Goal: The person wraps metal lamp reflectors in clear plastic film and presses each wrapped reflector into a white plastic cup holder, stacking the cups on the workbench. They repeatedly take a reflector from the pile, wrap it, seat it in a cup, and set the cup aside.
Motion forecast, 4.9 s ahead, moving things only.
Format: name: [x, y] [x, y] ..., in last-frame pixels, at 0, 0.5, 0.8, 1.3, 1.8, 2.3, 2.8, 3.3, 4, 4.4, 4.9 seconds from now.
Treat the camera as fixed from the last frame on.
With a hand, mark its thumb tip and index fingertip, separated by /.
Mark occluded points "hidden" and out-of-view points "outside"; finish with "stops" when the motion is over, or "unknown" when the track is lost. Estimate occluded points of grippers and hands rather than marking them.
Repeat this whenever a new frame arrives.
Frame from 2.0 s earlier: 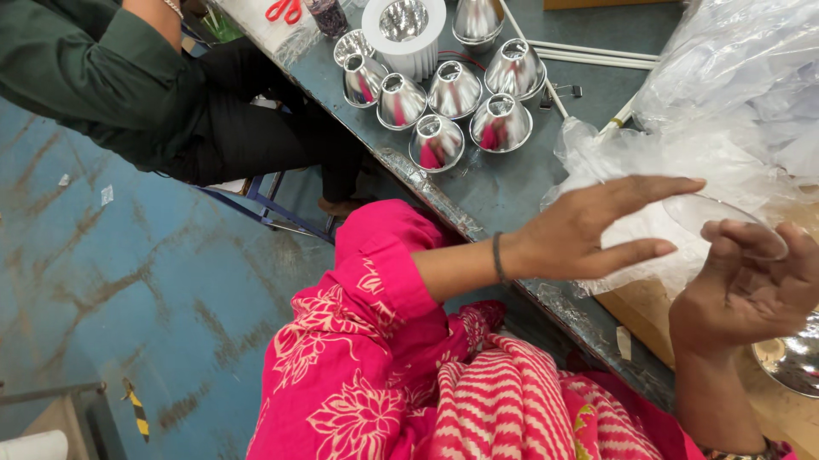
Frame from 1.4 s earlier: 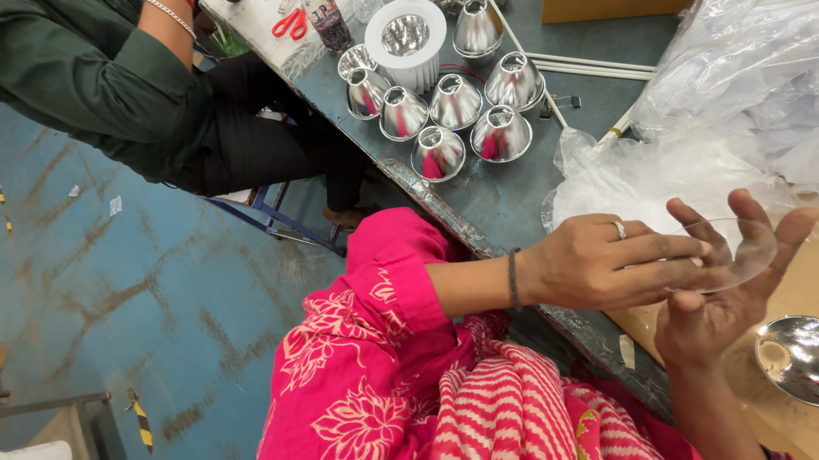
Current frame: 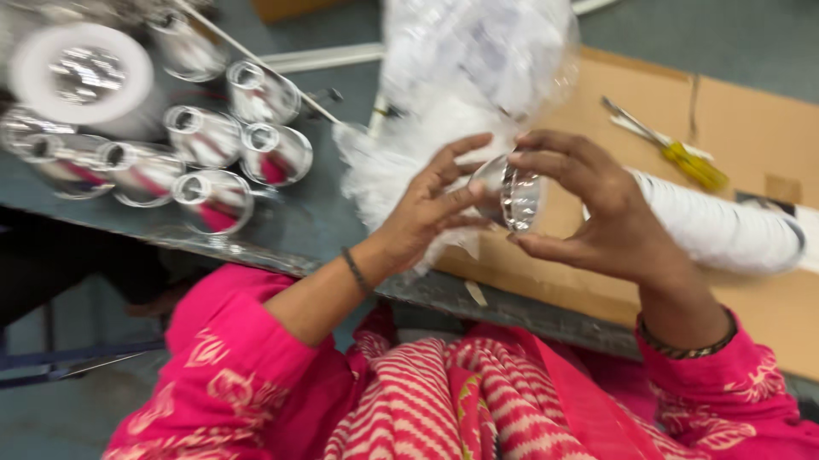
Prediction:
silver cone reflector: [504, 193] [460, 174] [464, 175] [461, 181] [464, 180] [461, 186] [465, 210] [463, 217] [473, 204] [480, 211] [483, 240]
clear round lens: [523, 194] [491, 174] [498, 170] [490, 180] [493, 181] [487, 194] [477, 216] [476, 225] [488, 218] [499, 223] [512, 252]
left hand: [478, 189]/[486, 142] [479, 207]/[476, 135] [483, 204]/[481, 136] [481, 209]/[481, 145] [486, 206]/[488, 142] [480, 214]/[468, 141] [480, 227]/[471, 174] [485, 235]/[471, 194] [487, 227]/[459, 184] [486, 233]/[484, 198] [506, 261]/[508, 243]
right hand: [520, 238]/[515, 160] [493, 227]/[497, 134] [499, 219]/[508, 126] [496, 229]/[498, 148] [494, 229]/[496, 148] [477, 220]/[476, 166] [496, 211]/[482, 181] [501, 218]/[487, 198] [521, 224]/[509, 172] [513, 229]/[502, 196] [517, 262]/[513, 231]

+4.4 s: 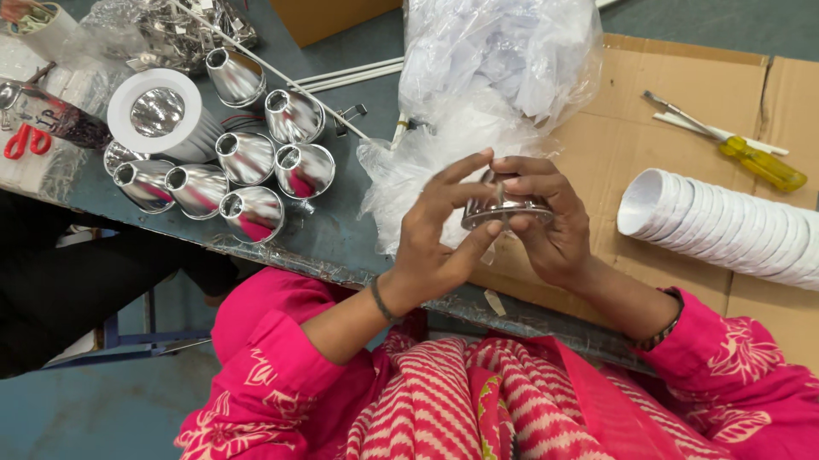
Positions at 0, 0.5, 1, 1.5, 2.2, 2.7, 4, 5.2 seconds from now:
silver cone reflector: [504, 204] [501, 233] [496, 234] [502, 239] [500, 234] [480, 212] [325, 236] [304, 231]
clear round lens: [508, 217] [516, 246] [514, 246] [519, 248] [515, 247] [485, 218] [325, 236] [304, 231]
crumpled clear plastic film: [442, 153] [442, 153] [442, 153] [442, 153] [442, 153] [442, 153] [442, 153] [419, 169]
left hand: [496, 227]/[490, 191] [516, 256]/[512, 237] [520, 255]/[514, 234] [521, 258]/[524, 239] [525, 258]/[525, 233] [489, 223]/[490, 199] [333, 267]/[337, 211] [390, 238]/[382, 171]
right hand: [521, 223]/[514, 188] [521, 257]/[517, 225] [523, 248]/[522, 221] [537, 259]/[529, 219] [547, 250]/[531, 217] [531, 228]/[511, 183] [442, 272]/[428, 237] [434, 262]/[436, 228]

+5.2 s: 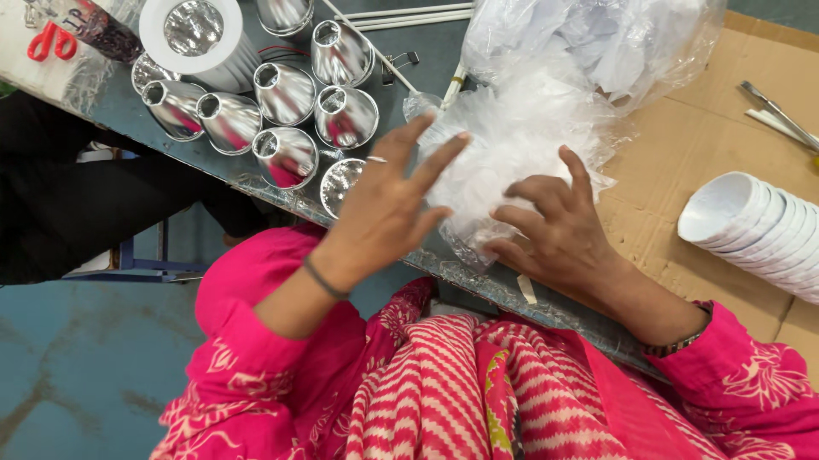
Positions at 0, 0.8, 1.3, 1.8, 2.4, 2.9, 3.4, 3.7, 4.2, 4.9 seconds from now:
silver cone reflector: hidden hidden hidden hidden hidden hidden [708, 129] [554, 172] [564, 163] [558, 163]
white tissue wrapper: hidden hidden hidden hidden hidden hidden [708, 129] [554, 165] [564, 159] [558, 163]
crumpled clear plastic film: [518, 147] [537, 171] [541, 173] [545, 171] [534, 151] [539, 166] [566, 192] stops
left hand: [447, 215]/[457, 139] [479, 206]/[489, 149] [501, 197]/[499, 166] [486, 182]/[487, 167] [495, 197]/[514, 187] [545, 251]/[568, 244] [595, 213]/[601, 144] [585, 207]/[599, 135] [584, 203]/[587, 141] [526, 124]/[556, 113]
right hand: [486, 246]/[497, 211] [557, 199]/[564, 142] [545, 230]/[560, 208] [586, 216]/[571, 201] [555, 252]/[558, 218] [710, 238]/[718, 252] [721, 127]/[741, 125] [534, 229]/[548, 180] [524, 214]/[533, 189] [548, 207]/[599, 143]

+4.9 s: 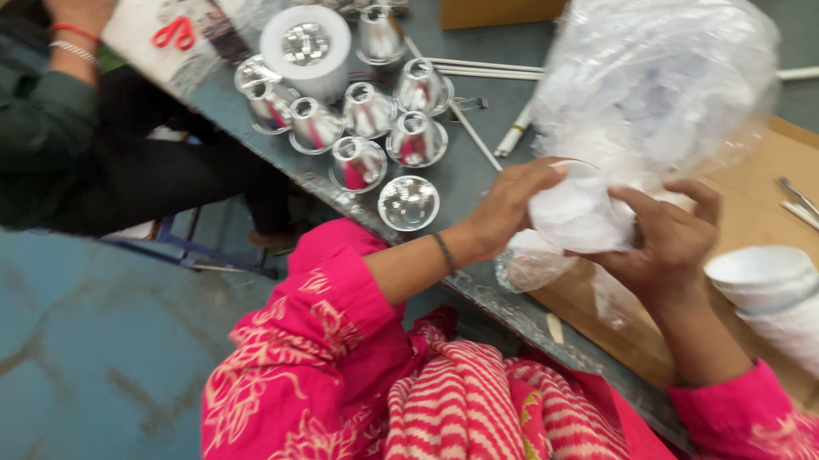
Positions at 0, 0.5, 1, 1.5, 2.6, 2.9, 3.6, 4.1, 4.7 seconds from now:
silver cone reflector: [580, 211] [550, 188] [582, 231] outside outside outside [504, 243] [489, 278] [498, 249]
white tissue wrapper: [580, 211] [543, 188] [552, 223] [546, 191] [639, 100] hidden hidden hidden hidden
crumpled clear plastic film: [576, 262] [576, 262] [576, 262] [576, 262] [576, 262] [576, 262] [576, 262] [564, 234] [567, 230]
left hand: [557, 173]/[583, 170] [532, 142]/[554, 151] [552, 163]/[514, 186] [530, 178]/[545, 169] [670, 153]/[668, 122] [679, 135]/[670, 137] [526, 251]/[548, 216] [514, 258]/[507, 217] [515, 217]/[512, 209]
right hand: [565, 247]/[616, 200] [611, 217]/[619, 208] [600, 221]/[600, 212] outside outside outside [590, 227]/[585, 217] [576, 213]/[585, 212] [597, 204]/[595, 203]

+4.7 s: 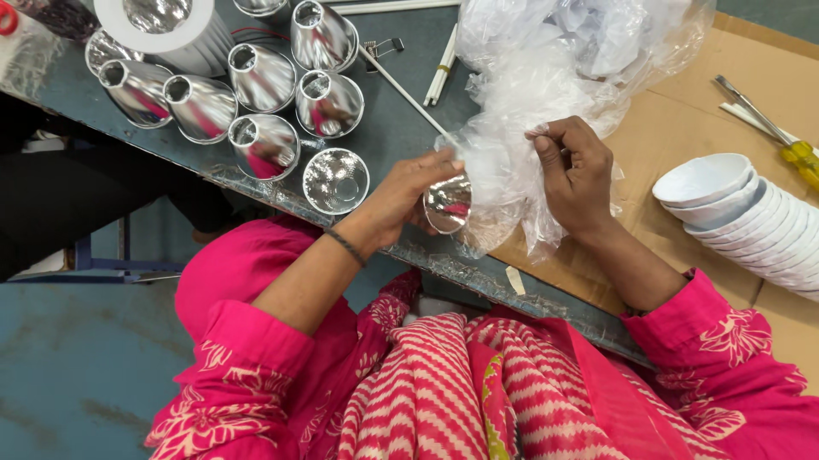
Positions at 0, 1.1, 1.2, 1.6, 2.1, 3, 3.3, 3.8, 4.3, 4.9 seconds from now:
silver cone reflector: [445, 203] [421, 163] [419, 165] [417, 165] [417, 175] [443, 200] [413, 174] [420, 204] [434, 199] [419, 209]
crumpled clear plastic film: [514, 166] [515, 160] [513, 161] [512, 169] [507, 176] [514, 187] [504, 176] [510, 183] [507, 190] [520, 173]
left hand: [455, 167]/[454, 156] [414, 122]/[445, 97] [411, 126]/[443, 97] [408, 128]/[437, 97] [414, 143]/[439, 107] [439, 172]/[474, 135] [404, 146]/[434, 112] [411, 179]/[449, 139] [423, 177]/[461, 133] [430, 202]/[449, 152]
right hand: [537, 136]/[535, 135] [577, 112]/[571, 121] [578, 115]/[573, 121] [568, 131]/[547, 144] [527, 166]/[506, 155] [489, 180]/[492, 163] [509, 162]/[511, 158] [494, 169]/[495, 161] [473, 183]/[483, 171] [509, 161]/[505, 157]

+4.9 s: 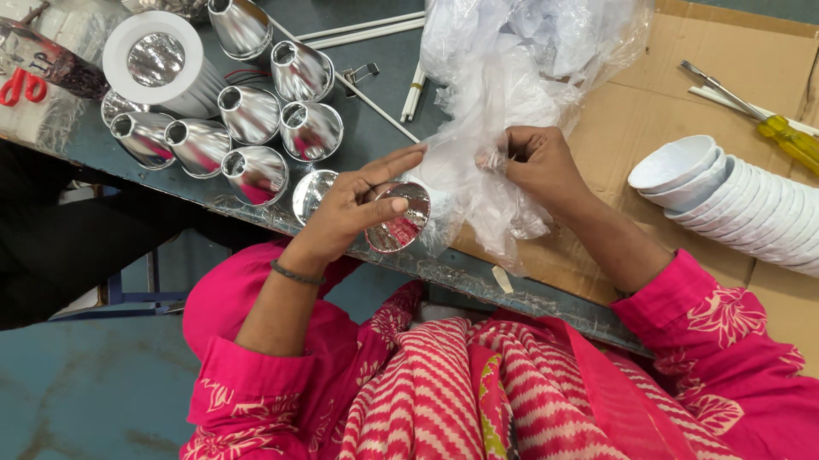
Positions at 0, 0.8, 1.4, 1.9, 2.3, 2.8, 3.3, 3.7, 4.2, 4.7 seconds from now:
silver cone reflector: [395, 216] [387, 207] [371, 226] [385, 217] [416, 234] [372, 184] [452, 216] [453, 209] [463, 220] [468, 175]
crumpled clear plastic film: [484, 172] [475, 164] [495, 155] [505, 188] [505, 199] [495, 210] stops
clear round lens: hidden hidden hidden hidden hidden [523, 112] [513, 148] [497, 164] [500, 165] [516, 163]
left hand: [403, 208]/[420, 160] [373, 187]/[403, 148] [374, 208]/[399, 189] [383, 195]/[412, 159] [430, 220]/[445, 211] [385, 175]/[383, 145] [457, 204]/[478, 157] [478, 225]/[481, 155] [473, 204]/[484, 167] [438, 159]/[470, 129]
right hand: [484, 163]/[482, 160] [496, 152]/[500, 156] [526, 124]/[523, 129] [511, 142]/[492, 131] [506, 146]/[492, 133] [545, 103]/[543, 93] [532, 149]/[543, 124] [498, 198]/[486, 140] [499, 198]/[476, 137] [514, 219]/[518, 115]

